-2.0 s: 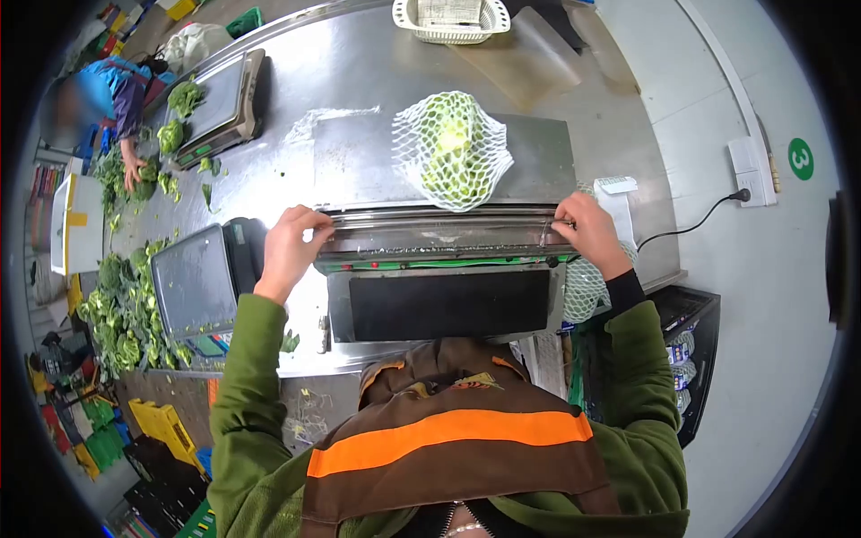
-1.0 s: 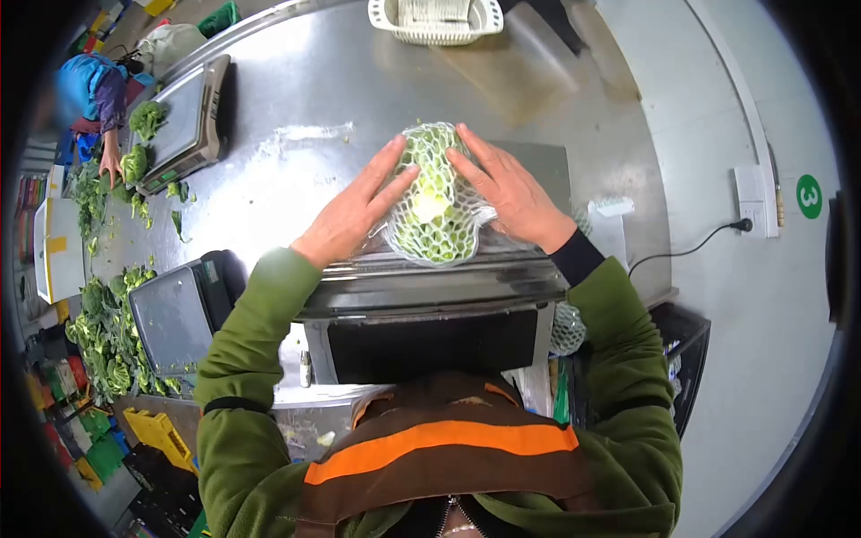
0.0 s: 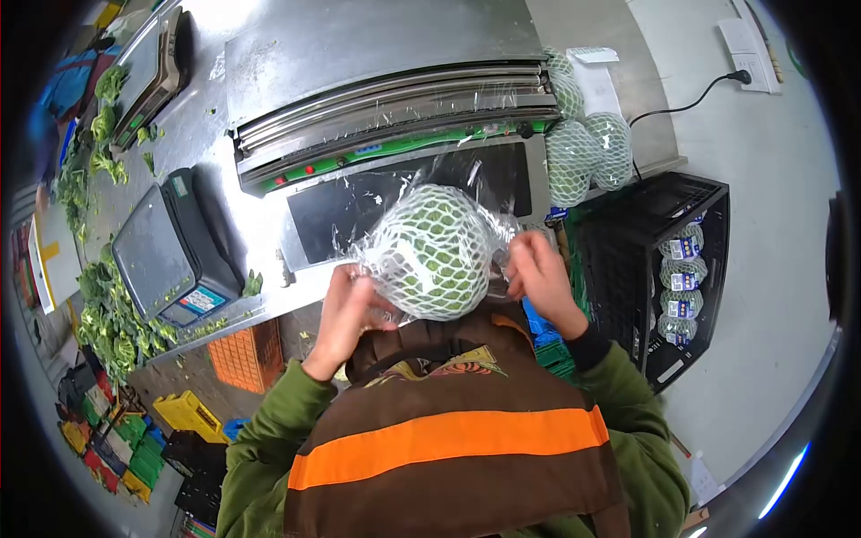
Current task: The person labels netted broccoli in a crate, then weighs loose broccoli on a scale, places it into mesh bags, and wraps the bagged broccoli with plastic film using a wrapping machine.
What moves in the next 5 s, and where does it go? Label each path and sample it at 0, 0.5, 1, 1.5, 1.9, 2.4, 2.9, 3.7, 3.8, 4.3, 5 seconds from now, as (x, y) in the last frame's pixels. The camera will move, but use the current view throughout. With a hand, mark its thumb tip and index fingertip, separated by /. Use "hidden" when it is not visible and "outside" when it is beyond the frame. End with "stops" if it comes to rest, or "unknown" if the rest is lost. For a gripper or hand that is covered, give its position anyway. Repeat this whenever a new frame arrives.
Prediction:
broccoli in white foam net: (430, 253) (434, 266) (437, 289) (457, 290) (459, 316) (470, 270) (642, 70) (640, 136) (638, 138) (634, 135) (641, 133)
sheet of clear plastic film: (430, 242) (433, 256) (437, 279) (460, 276) (459, 293) (465, 266) (637, 71) (638, 137) stops
left hand: (365, 273)/(379, 270) (372, 264)/(384, 276) (430, 247)/(429, 240) (450, 247)/(475, 245) (446, 265)/(448, 229) (443, 286)/(433, 199) (505, 120)/(507, 101) (341, 67)/(347, 61) (335, 75)/(342, 70) (207, 78)/(214, 74) (180, 128)/(185, 121)
right hand: (520, 240)/(508, 251) (484, 249)/(488, 254) (435, 292)/(418, 286) (514, 250)/(478, 191) (437, 205)/(441, 202) (541, 299)/(513, 234) (633, 93)/(658, 79) (644, 147)/(643, 140) (642, 148)/(638, 141) (645, 150)/(646, 132) (633, 143)/(661, 133)

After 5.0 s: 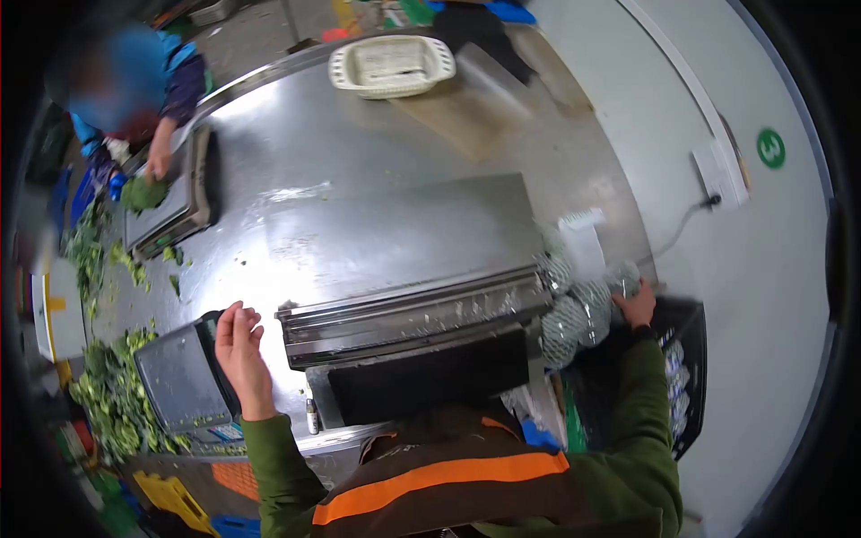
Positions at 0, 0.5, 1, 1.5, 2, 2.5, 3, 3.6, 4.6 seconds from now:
strip of blue labels on white backing: (549, 371) (549, 371) (549, 371) (549, 371) (549, 371) (549, 371) (549, 371) (547, 411) (563, 424)
left hand: (238, 314)/(240, 304) (270, 309)/(272, 293) (269, 326)/(273, 312) (251, 329)/(255, 318) (216, 362)/(221, 352) (185, 375)/(188, 368) (291, 425)/(296, 415) (493, 474)/(491, 464) (540, 417)/(546, 405)
right hand: (614, 296)/(640, 278) (622, 291)/(644, 284) (628, 271)/(640, 264) (543, 228)/(544, 217) (502, 245)/(506, 225) (436, 354)/(452, 325) (559, 401)/(565, 393) (550, 412)/(548, 408) (604, 409)/(602, 401)

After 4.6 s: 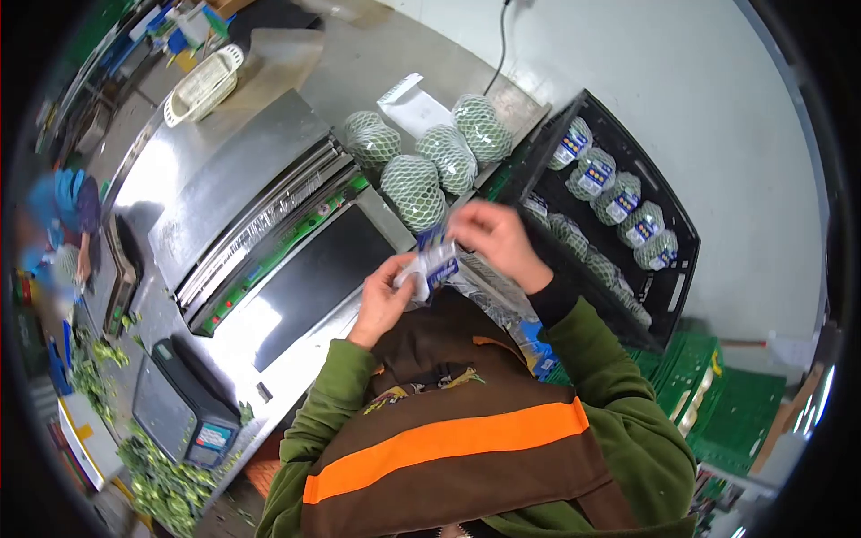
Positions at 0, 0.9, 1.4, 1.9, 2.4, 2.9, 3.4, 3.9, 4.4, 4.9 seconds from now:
strip of blue labels on white backing: (428, 272) (410, 278) (412, 261) (425, 240) (432, 237) (435, 225) (455, 223) (446, 220) (440, 194) (430, 234)
blue and white label sticker: (439, 261) (414, 191) (412, 191) (413, 182) stops
blue and white label sticker: hidden hidden (414, 258) (431, 231) (447, 145) stops
blue and white label sticker: hidden hidden hidden hidden hidden (443, 220) (440, 195) (491, 106) (494, 98) hidden
blue and white label sticker: hidden hidden hidden hidden hidden hidden hidden hidden (459, 176) (416, 188)
left hand: (414, 280)/(415, 264) (405, 278)/(403, 260) (400, 253)/(401, 237) (422, 238)/(420, 225) (420, 244)/(415, 230) (427, 237)/(422, 224) (423, 199)/(422, 190) (439, 223)/(433, 215) (426, 199)/(421, 182) (403, 203)/(399, 198)
right hand: (457, 228)/(453, 221) (427, 196)/(443, 174) (428, 179)/(419, 178) (443, 228)/(436, 214) (439, 134)/(443, 130) (456, 174)/(448, 158) (450, 190)/(432, 174) (485, 95)/(486, 94) (455, 139)/(443, 112) (424, 183)/(414, 175)

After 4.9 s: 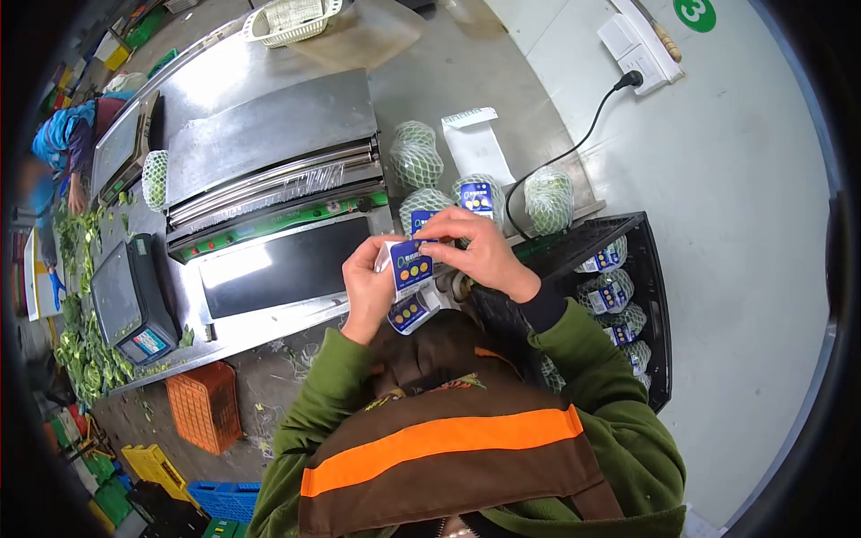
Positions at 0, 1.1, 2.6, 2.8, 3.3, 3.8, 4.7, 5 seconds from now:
broccoli in white foam net: (156, 180) (156, 180) (156, 180) (171, 178) (158, 179) (155, 183) (148, 138) (201, 109)
strip of blue labels on white backing: (410, 299) (367, 286) hidden hidden hidden hidden hidden hidden
blue and white label sticker: (410, 265) (430, 139) stops
blue and white label sticker: hidden (394, 281) (308, 427) (331, 503) stops
left hand: (403, 251)/(403, 244) (348, 285)/(350, 265) (138, 191)/(139, 193) (154, 183)/(159, 187) (144, 176)/(150, 183) (141, 183)/(139, 184) (136, 136)/(137, 131) (186, 105)/(191, 96)
right hand: (430, 248)/(426, 234) (377, 285)/(350, 255) unknown

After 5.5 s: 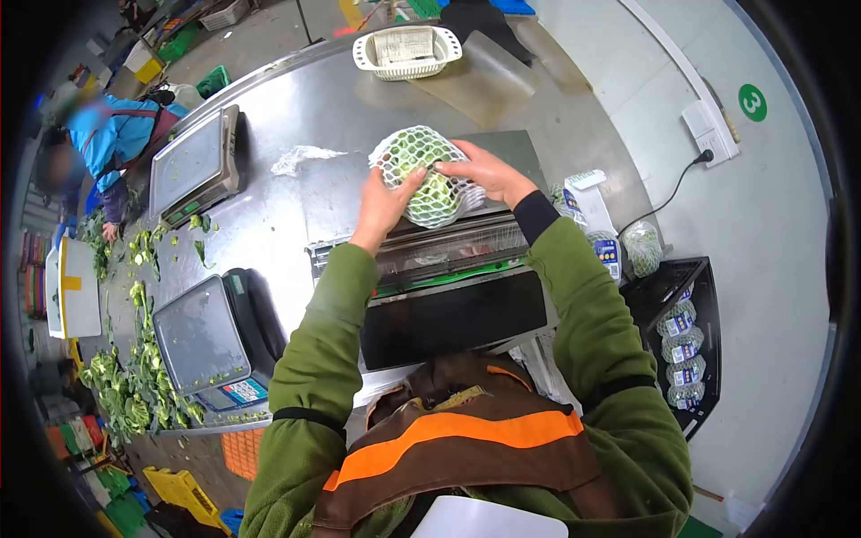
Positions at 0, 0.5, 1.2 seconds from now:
sheet of clear plastic film: hidden (439, 252) (424, 167)
left hand: (421, 171)/(396, 160) (335, 262)/(332, 258) (294, 155)/(292, 156)
right hand: (439, 165)/(438, 147) (531, 225)/(543, 230) (525, 123)/(536, 132)

